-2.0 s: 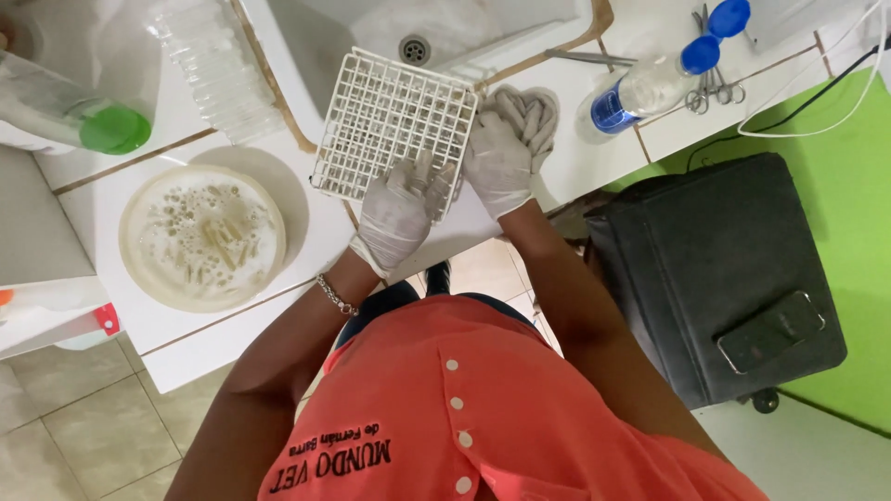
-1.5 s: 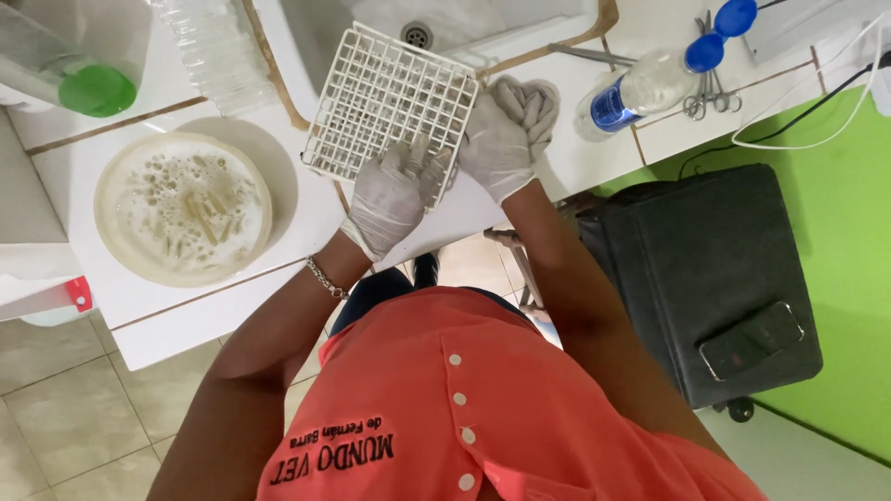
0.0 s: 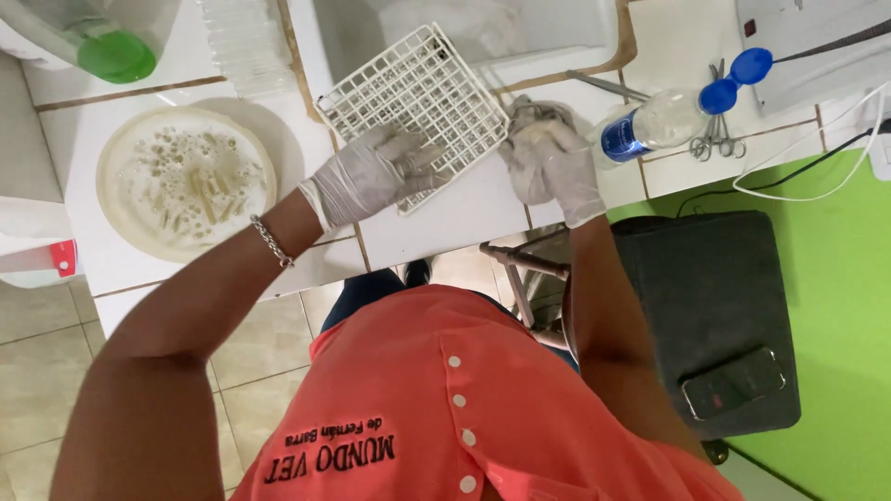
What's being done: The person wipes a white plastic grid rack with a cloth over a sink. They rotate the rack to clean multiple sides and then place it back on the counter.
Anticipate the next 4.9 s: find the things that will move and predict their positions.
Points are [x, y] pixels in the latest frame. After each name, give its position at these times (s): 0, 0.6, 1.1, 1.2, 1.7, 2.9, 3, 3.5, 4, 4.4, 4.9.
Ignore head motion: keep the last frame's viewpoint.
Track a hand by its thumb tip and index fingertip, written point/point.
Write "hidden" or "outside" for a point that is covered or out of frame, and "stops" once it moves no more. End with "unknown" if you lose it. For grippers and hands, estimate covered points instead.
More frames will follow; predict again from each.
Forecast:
white plastic grid rack: [414, 117] [429, 131] [428, 124] [429, 124] [431, 126] [437, 120] stops
gray cloth: [536, 139] [537, 145] [535, 144] [539, 141] [542, 137] [550, 126] [548, 126] [554, 130] [536, 147] [541, 142] [545, 139]
left hand: [423, 176]/[428, 166] [459, 148]/[439, 90] [472, 139]/[456, 82] [475, 138]/[457, 83] [475, 140]/[458, 86] [477, 139]/[463, 90] [475, 141]/[462, 90] [478, 137]/[463, 89] [477, 135]/[462, 93] [474, 140]/[466, 95] [473, 130]/[462, 95]
right hand: [530, 135]/[521, 126] [502, 191]/[483, 184] [488, 192]/[486, 179] [474, 176]/[473, 171] [485, 166]/[487, 167] [488, 151]/[499, 162] [489, 170]/[488, 175] [495, 150]/[491, 175] [506, 124]/[501, 127] [508, 148]/[494, 154] [505, 173]/[495, 161]

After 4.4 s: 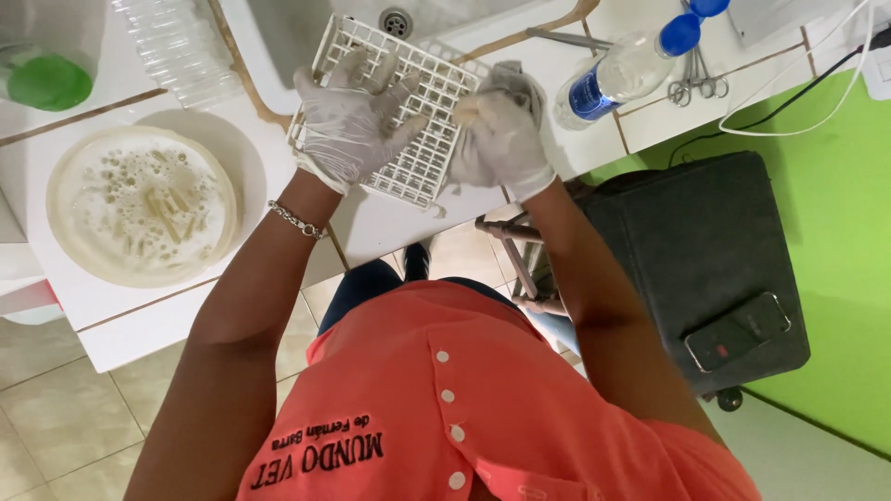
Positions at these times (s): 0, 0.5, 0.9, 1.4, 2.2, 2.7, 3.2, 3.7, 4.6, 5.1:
white plastic grid rack: [386, 109] [386, 106] [383, 109] [385, 114] [385, 106] [347, 94] [362, 103] [374, 92] [368, 103] [353, 78]
gray cloth: [501, 114] [500, 111] [501, 118] [488, 128] [501, 144] [497, 132] [503, 128] [483, 138] [505, 110] [502, 112]
left hand: [426, 123]/[413, 76] [423, 113]/[409, 77] [422, 107]/[410, 78] [419, 114]/[407, 77] [407, 186]/[429, 142] [360, 124]/[388, 100] [397, 124]/[413, 110] [372, 94]/[338, 83] [408, 148]/[413, 139] [380, 88]/[377, 118]
right hand: [467, 126]/[454, 134] [464, 153]/[452, 142] [450, 167]/[445, 169] [499, 85]/[504, 83] [535, 111]/[533, 101] [438, 164]/[428, 147] [473, 125]/[468, 94] [460, 105]/[448, 103] [445, 142]/[452, 133] [461, 146]/[434, 122]

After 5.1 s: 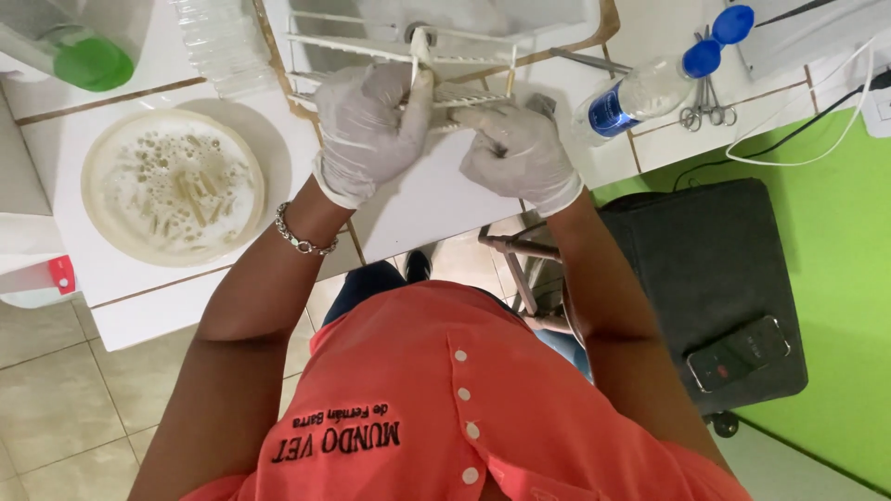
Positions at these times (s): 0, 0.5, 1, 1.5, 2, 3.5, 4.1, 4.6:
white plastic grid rack: [401, 67] [403, 89] [403, 79] [402, 88] [402, 83] [382, 77] [372, 70] [374, 78]
gray cloth: [526, 117] [528, 129] [531, 119] [527, 131] [523, 127] [519, 133] [485, 135] [470, 148]
left hand: [426, 77]/[417, 108] [435, 133]/[433, 157] [441, 144]/[435, 156] [414, 115]/[387, 116] [404, 131]/[386, 137] [351, 88]/[373, 99] [306, 35]/[338, 52] [308, 23]/[342, 47]
right hand: [485, 147]/[460, 123] [467, 167]/[456, 155] [472, 146]/[478, 118] [469, 133]/[461, 112] [444, 141]/[447, 134] [587, 109]/[594, 101] [473, 123]/[473, 100] [452, 127]/[430, 77]

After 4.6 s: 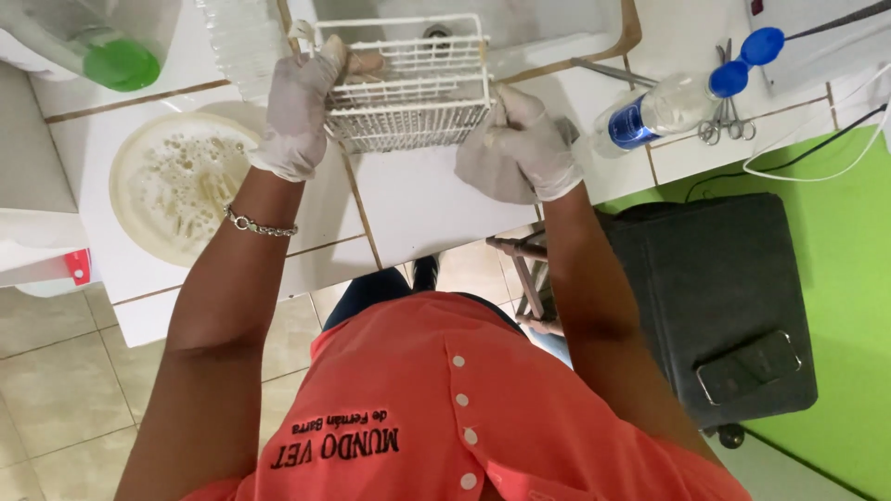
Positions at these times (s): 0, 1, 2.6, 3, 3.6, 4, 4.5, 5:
white plastic grid rack: [404, 86] [416, 69] [436, 72] [444, 79] [434, 80] [441, 106] [435, 121] [432, 117]
gray cloth: [496, 156] [536, 140] [542, 134] [512, 158] [513, 149] [514, 156] [503, 172] [501, 173]
left hand: [342, 31]/[374, 54] outside/[301, 12] [463, 114]/[463, 95] [471, 133]/[474, 109] [438, 117]/[447, 106] [388, 140]/[423, 136] [361, 115]/[395, 133] [375, 119]/[398, 125]
right hand: [479, 135]/[459, 85] [460, 125]/[451, 116] [530, 133]/[499, 126] [514, 122]/[506, 107] [520, 109]/[522, 89] [546, 97]/[543, 98] [560, 104]/[508, 93] [538, 110]/[527, 120]

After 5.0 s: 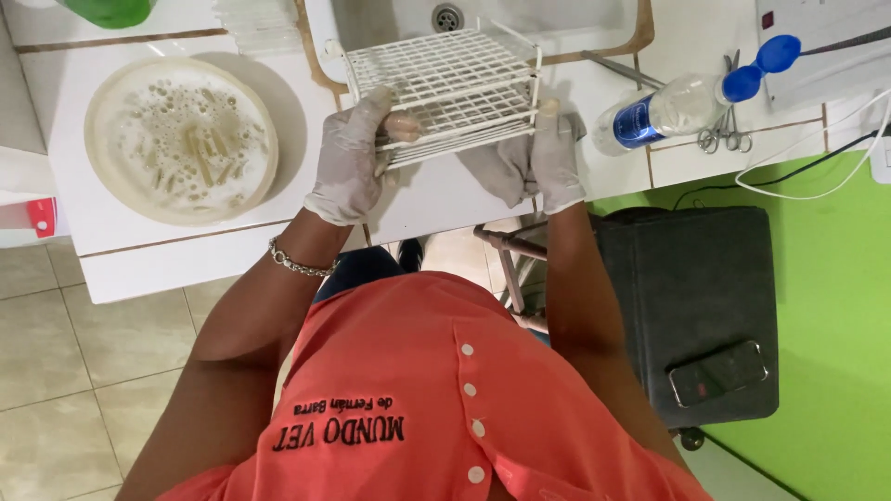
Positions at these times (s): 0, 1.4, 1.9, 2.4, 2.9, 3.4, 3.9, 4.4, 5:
white plastic grid rack: [443, 92] [492, 72] [463, 66] [458, 71] [459, 77] [456, 79] [458, 61] [472, 71] [466, 65]
gray cloth: [503, 161] [517, 122] [529, 137] [523, 137] [515, 156] [527, 141] [541, 144] [531, 170] [523, 161]
left hand: [384, 85]/[407, 96] [482, 69]/[473, 50] [489, 132]/[509, 79] [496, 138]/[525, 80] [495, 136]/[531, 110] [483, 135]/[525, 104] [498, 110]/[531, 60] [519, 130]/[547, 93] [463, 105]/[510, 68]
right hand: [548, 100]/[534, 111] [479, 143]/[474, 146] [524, 111]/[525, 108] [514, 147]/[516, 126] [523, 133]/[529, 113] [491, 123]/[473, 104] [565, 142]/[570, 126] [547, 115]/[538, 98] [560, 137]/[554, 127]

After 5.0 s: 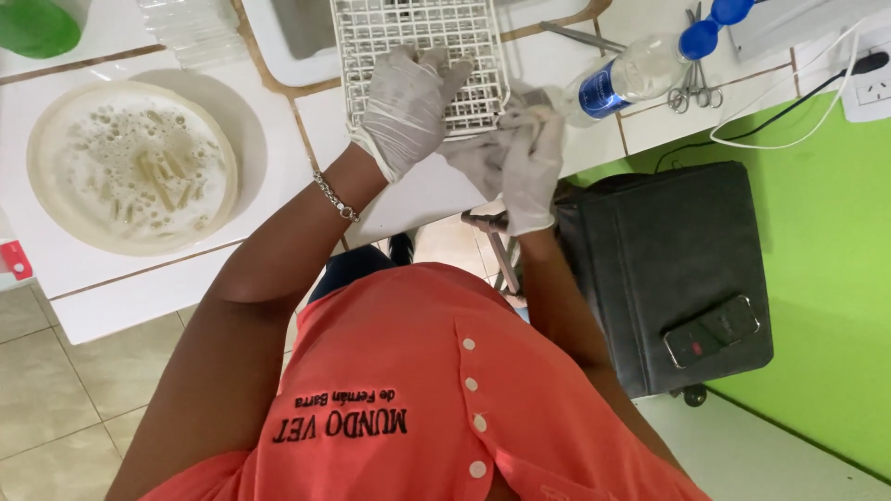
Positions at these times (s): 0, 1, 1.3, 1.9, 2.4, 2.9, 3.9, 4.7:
white plastic grid rack: [420, 58] [420, 66] [422, 67] [421, 60] [406, 60] [392, 83] [413, 87] [412, 82]
gray cloth: [490, 150] [493, 145] [495, 157] [502, 153] [504, 149] [518, 110] [468, 144] [483, 106]
left hand: [424, 100]/[465, 57] [446, 123]/[468, 61] [456, 93]/[455, 64] [472, 75]/[446, 61] [437, 104]/[449, 46] [343, 109]/[371, 76] [368, 125]/[381, 83] [396, 98]/[390, 63]
right hand: [524, 122]/[517, 112] [480, 167]/[483, 134] [520, 146]/[522, 135] [534, 136]/[551, 137] [532, 120]/[535, 111] [602, 71]/[563, 39] [443, 129]/[449, 124] [449, 147]/[443, 137]

